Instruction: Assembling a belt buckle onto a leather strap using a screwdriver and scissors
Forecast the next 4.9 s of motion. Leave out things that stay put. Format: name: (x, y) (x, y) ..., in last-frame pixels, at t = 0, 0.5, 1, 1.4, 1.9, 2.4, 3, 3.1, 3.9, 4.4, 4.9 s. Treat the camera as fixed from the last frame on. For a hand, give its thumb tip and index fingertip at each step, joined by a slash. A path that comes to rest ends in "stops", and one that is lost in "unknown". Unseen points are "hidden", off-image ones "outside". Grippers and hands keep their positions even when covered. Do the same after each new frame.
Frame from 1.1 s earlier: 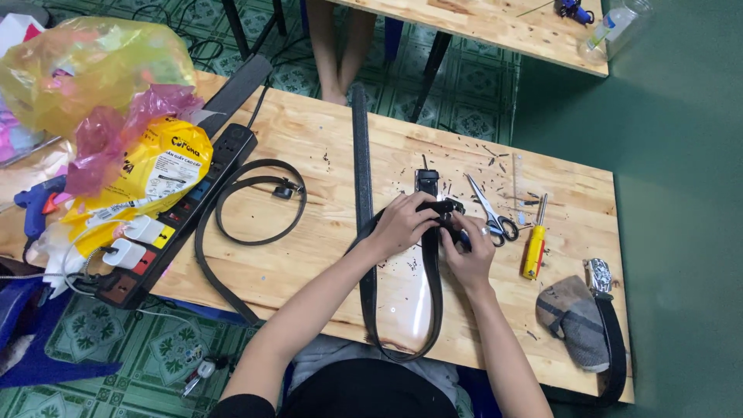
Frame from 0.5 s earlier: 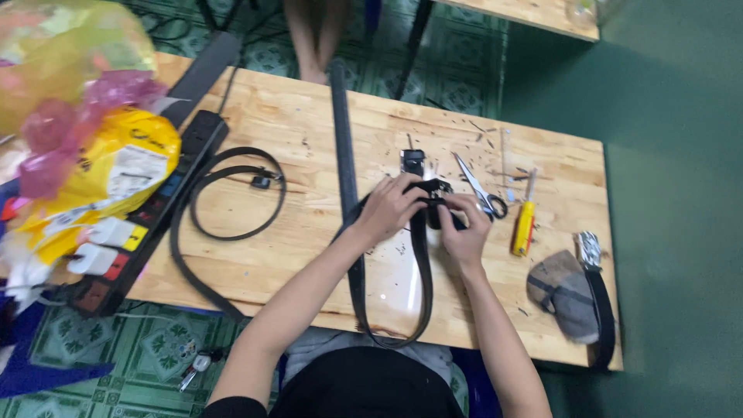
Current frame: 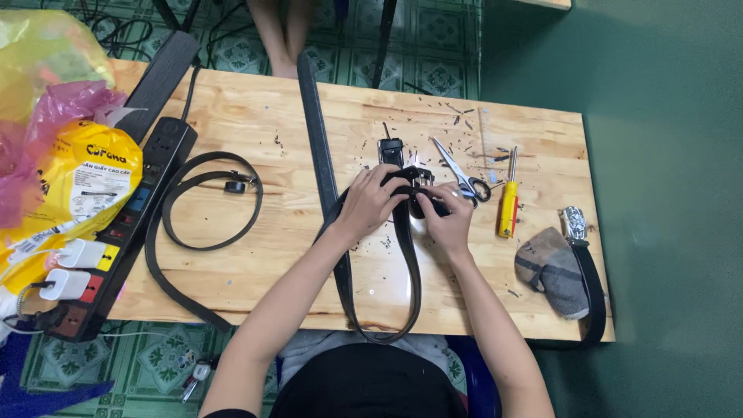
small blue screwdriver: (438, 204) (432, 203) (440, 196) (448, 194) (448, 193) (448, 192) (450, 195) (449, 196) (440, 198) stops
left hand: (407, 194)/(407, 183) (409, 193)/(407, 181) (404, 192)/(402, 184) (406, 193)/(403, 187) (403, 193)/(402, 194) (401, 190)/(401, 192) (407, 200)/(402, 198) (404, 198)/(400, 197) (401, 196)/(398, 195) stops
right hand: (418, 193)/(420, 186) (415, 194)/(417, 184) (414, 195)/(414, 186) (415, 198)/(413, 195) (414, 197)/(420, 193) (407, 199)/(412, 190) (411, 201)/(414, 201) (409, 201)/(412, 201) (411, 204)/(407, 201) (405, 202)/(408, 198) (404, 202)/(405, 198)

